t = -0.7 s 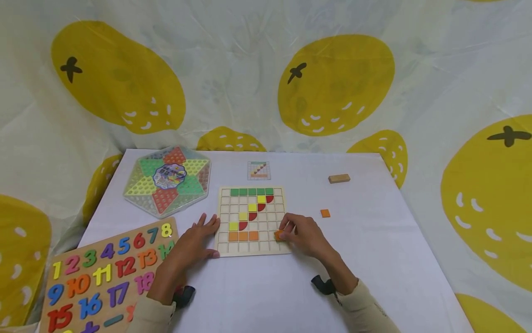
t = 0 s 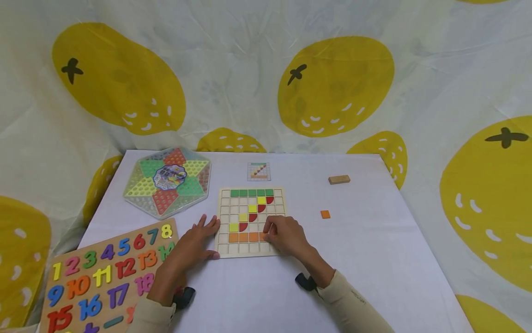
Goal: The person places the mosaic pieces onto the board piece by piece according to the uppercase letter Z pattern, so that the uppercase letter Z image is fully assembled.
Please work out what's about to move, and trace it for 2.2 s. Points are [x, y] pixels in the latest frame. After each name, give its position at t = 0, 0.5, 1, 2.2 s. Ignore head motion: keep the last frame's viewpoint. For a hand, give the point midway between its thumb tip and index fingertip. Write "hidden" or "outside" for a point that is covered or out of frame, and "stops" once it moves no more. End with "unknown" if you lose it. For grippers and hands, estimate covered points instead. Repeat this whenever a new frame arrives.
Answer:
orange square mosaic tile: [325, 215] [325, 215] hidden [301, 227]
right hand: [269, 237] [279, 232] [319, 216] [307, 225]

